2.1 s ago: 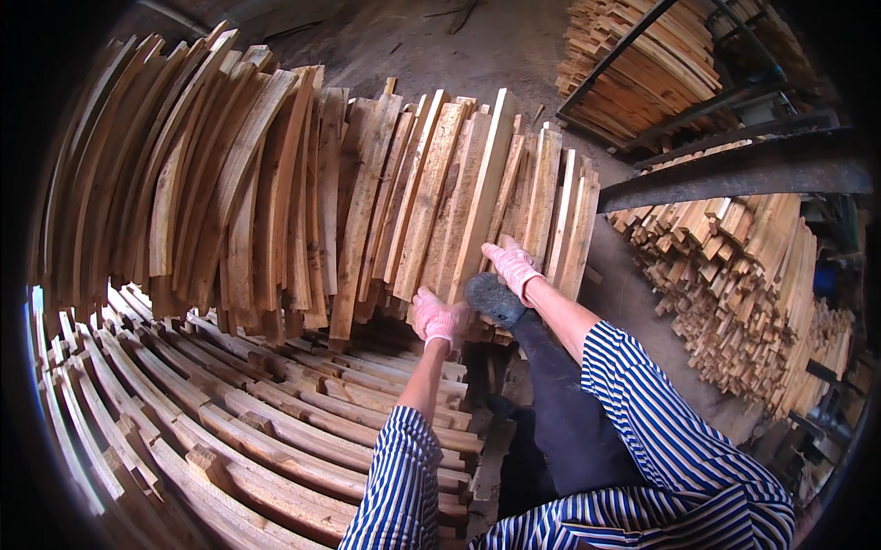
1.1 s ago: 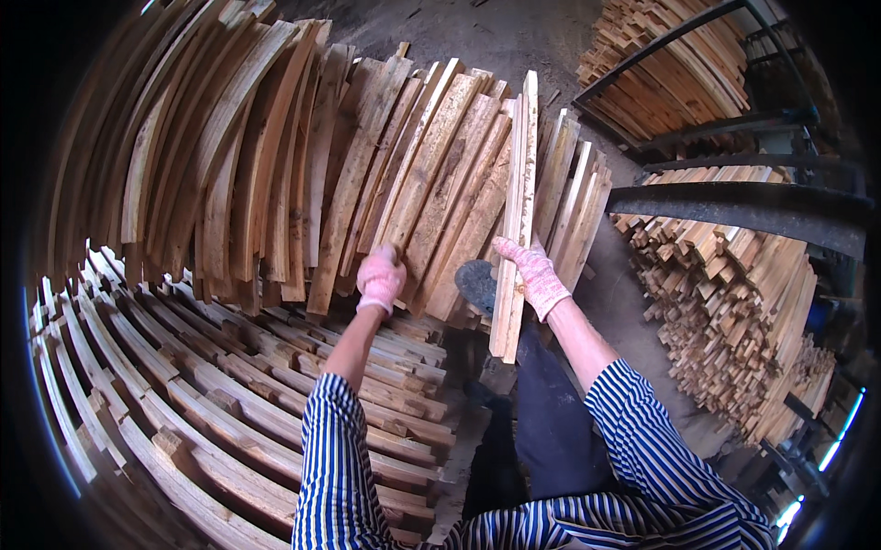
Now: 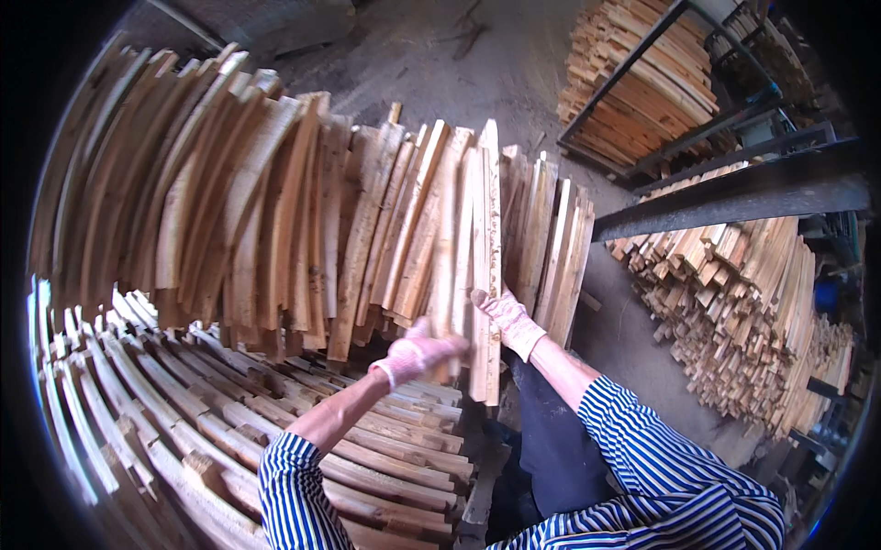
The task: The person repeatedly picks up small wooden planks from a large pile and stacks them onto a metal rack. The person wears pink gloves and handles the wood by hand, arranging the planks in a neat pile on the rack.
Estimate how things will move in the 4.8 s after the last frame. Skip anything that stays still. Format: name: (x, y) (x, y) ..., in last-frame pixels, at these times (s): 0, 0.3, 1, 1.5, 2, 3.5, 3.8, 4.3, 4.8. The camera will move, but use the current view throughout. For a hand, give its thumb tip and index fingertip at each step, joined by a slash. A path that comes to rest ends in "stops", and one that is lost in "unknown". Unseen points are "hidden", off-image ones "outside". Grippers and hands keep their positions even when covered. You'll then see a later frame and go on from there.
pair of pale narrow wooden planks: (487, 261) (453, 210) hidden hidden outside outside outside outside outside
rough tan wooden plank: (447, 254) (408, 235) hidden hidden outside outside outside outside outside
left hand: (455, 343)/(445, 331) (468, 377)/(416, 342) unknown
right hand: (475, 292)/(467, 290) (453, 270)/(438, 255) unknown

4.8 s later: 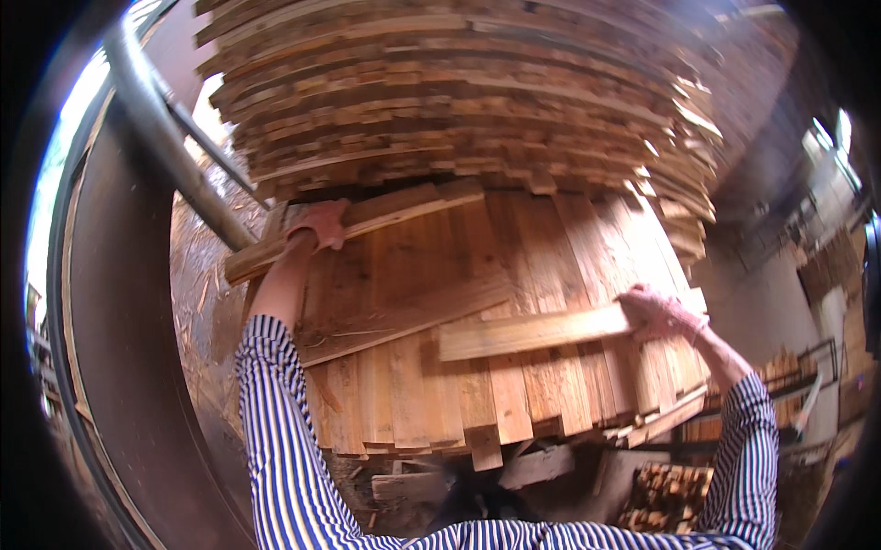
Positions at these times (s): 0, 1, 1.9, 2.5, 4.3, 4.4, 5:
pair of pale narrow wooden planks: (564, 327) (585, 217) (592, 231) stops
rough tan wooden plank: (337, 227) (350, 207) hidden hidden (357, 209) stops
small bunch of rough brown planks: hidden hidden (708, 399) (683, 375) (689, 288) (669, 284) (448, 283)
left hand: (353, 236)/(362, 200) (345, 223)/(357, 188) (498, 311)/(485, 276) (567, 335)/(559, 306) (696, 313)/(707, 309) (686, 308)/(702, 302) (561, 345)/(572, 317)
right hand: (650, 345)/(632, 299) (602, 214)/(596, 205) (614, 449)/(627, 445) (640, 373)/(629, 386) (739, 446)/(723, 401) (735, 446)/(721, 398) (611, 399)/(600, 337)

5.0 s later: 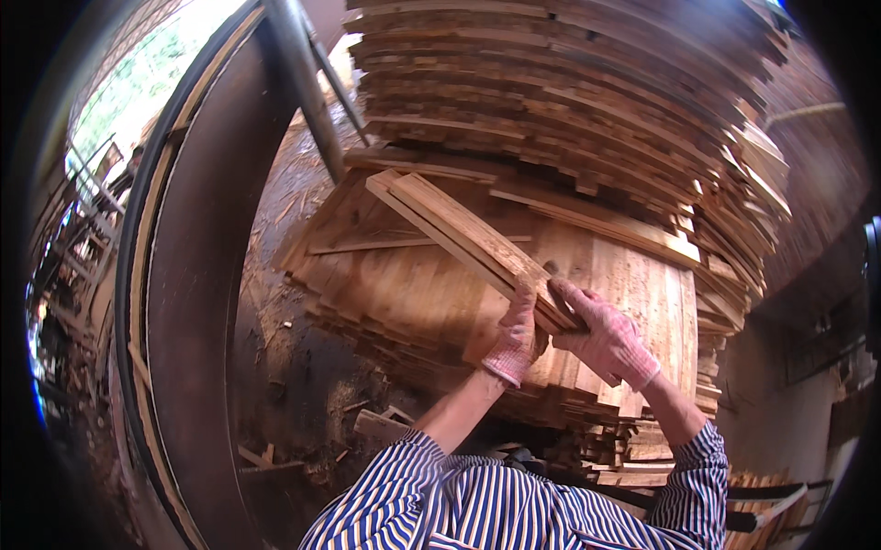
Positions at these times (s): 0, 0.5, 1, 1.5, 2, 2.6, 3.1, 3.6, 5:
flat reddish wooden plank: (392, 242) (392, 242) (423, 237) (406, 226) (465, 207) (636, 341) (614, 321) (597, 347) (588, 331)
small bunch of rough brown planks: (475, 247) (430, 276) (435, 296) (407, 269) stops
thick yellowish wooden plank: hidden hidden hidden hidden hidden hidden (665, 469) (677, 454) (617, 330)
left hand: (525, 281)/(548, 274) (470, 344)/(481, 335) (416, 241)/(419, 217) (407, 217)/(418, 203) (423, 211)/(439, 179) (591, 344)/(615, 312) (607, 346)/(618, 310) (600, 356)/(615, 316) (528, 320)/(544, 279)
right hand: (558, 348)/(560, 287) (465, 315)/(451, 274) (455, 315)/(432, 278) (423, 276)/(405, 247) (410, 361)/(406, 331) (624, 414)/(653, 403) (629, 445)/(635, 459) (654, 448)/(652, 456) (625, 349)/(632, 312)

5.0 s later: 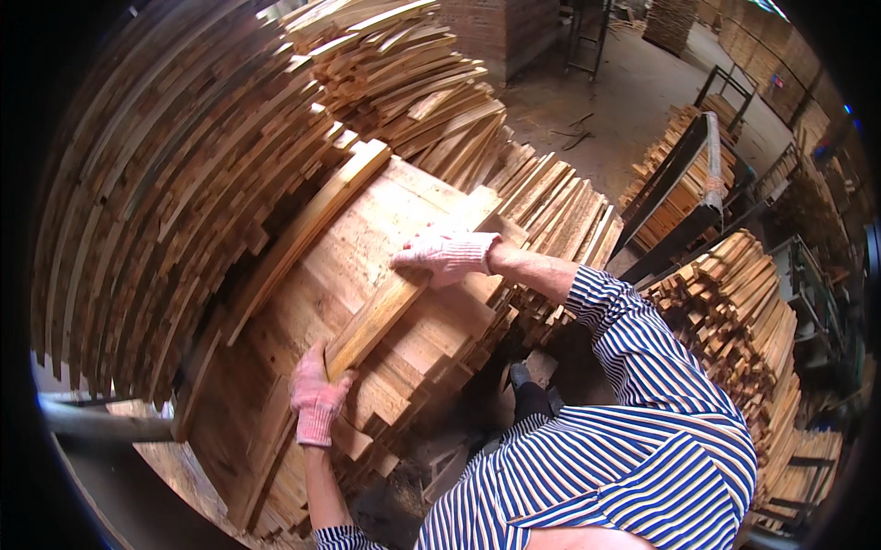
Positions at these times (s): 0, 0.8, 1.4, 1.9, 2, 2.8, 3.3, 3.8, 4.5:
flat reddish wooden plank: (392, 313) (404, 307) (398, 298) (393, 331) (393, 331) hidden hidden hidden hidden
small bunch of rough brown planks: (273, 454) (259, 466) (273, 433) hidden hidden hidden hidden hidden hidden
thick yellowish wooden plank: (402, 289) (415, 278) (383, 279) (423, 268) stops
bundle of flat brown planks: hidden hidden (577, 236) (577, 236) (577, 236) (577, 236) (578, 234) (592, 246) (609, 299)
left hand: (353, 371)/(321, 336) (267, 482)/(246, 452) (269, 480)/(246, 451) (324, 444)/(302, 413) (417, 432)/(411, 408) (541, 256)/(544, 274) (543, 259)/(550, 275) (561, 278)/(568, 291) (579, 341)/(569, 334)
right hand: (431, 282)/(395, 258) (434, 285)/(396, 267) (388, 305)/(379, 293) (401, 295)/(399, 282) (483, 310)/(493, 290) (561, 277)/(578, 275) (564, 266)/(576, 274) (579, 288)/(580, 295) (578, 327)/(560, 332)

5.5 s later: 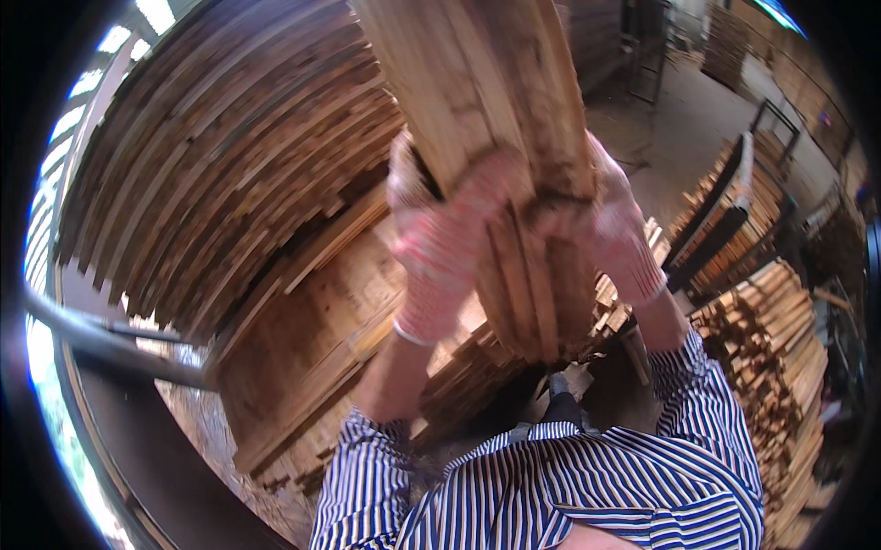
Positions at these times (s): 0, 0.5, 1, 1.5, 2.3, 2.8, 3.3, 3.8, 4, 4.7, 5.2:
bundle of flat brown planks: (496, 151) (289, 189) (226, 307) (260, 383) (231, 425) (233, 413) (235, 410) (243, 414) (233, 410) (239, 408) hidden
left hand: (525, 153)/(481, 119) (316, 232)/(315, 209) (215, 305)/(217, 287) (253, 355)/(259, 358) (246, 403)/(240, 411) (249, 386)/(241, 393) (228, 386)/(230, 396) (226, 387)/(231, 397) (229, 378)/(235, 385) (214, 385)/(227, 383) (249, 401)/(248, 380)
right hand: (537, 212)/(550, 133) (341, 239)/(336, 192) (223, 304)/(229, 246) (287, 327)/(298, 288) (275, 376)/(261, 348) (255, 385)/(256, 364) (296, 334)/(295, 301) (242, 381)/(238, 360) (223, 389)/(232, 376) (226, 390)/(235, 366) (413, 439)/(413, 429)

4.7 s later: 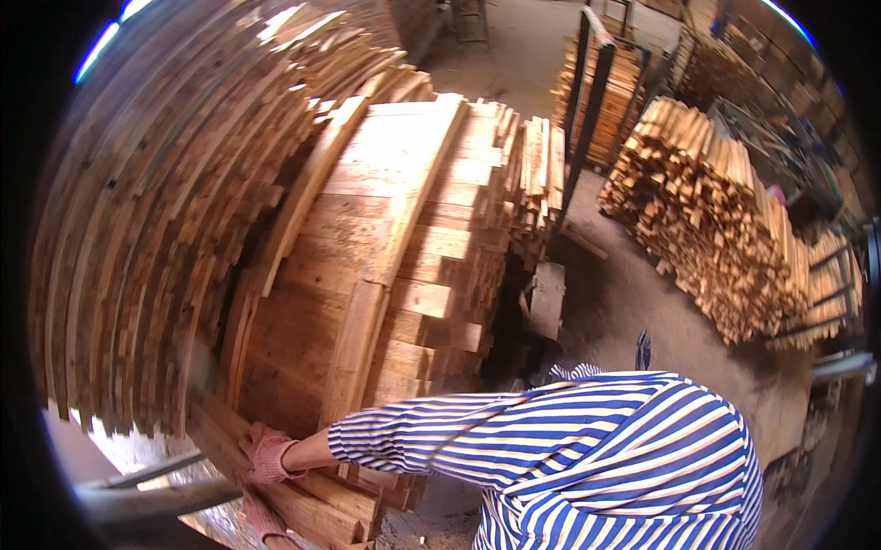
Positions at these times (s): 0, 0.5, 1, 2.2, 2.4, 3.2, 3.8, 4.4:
bundle of mixed pale wooden slats: (544, 162) (544, 162) (544, 162) (528, 168) (537, 185) (542, 199) (548, 152) (477, 83)
left hand: (242, 487)/(255, 480) (288, 425)/(273, 406) (529, 221)/(531, 232) (514, 199)/(506, 214) (530, 219)/(518, 237) (548, 212)/(547, 221) (565, 183)/(543, 188) (491, 179)/(434, 175)
right hand: (256, 475)/(250, 445) (477, 323)/(468, 320) (532, 203)/(547, 197) (530, 198)/(536, 207) (557, 224)/(550, 227) (557, 212)/(550, 221) (580, 201)/(565, 203) (547, 157)/(495, 107)

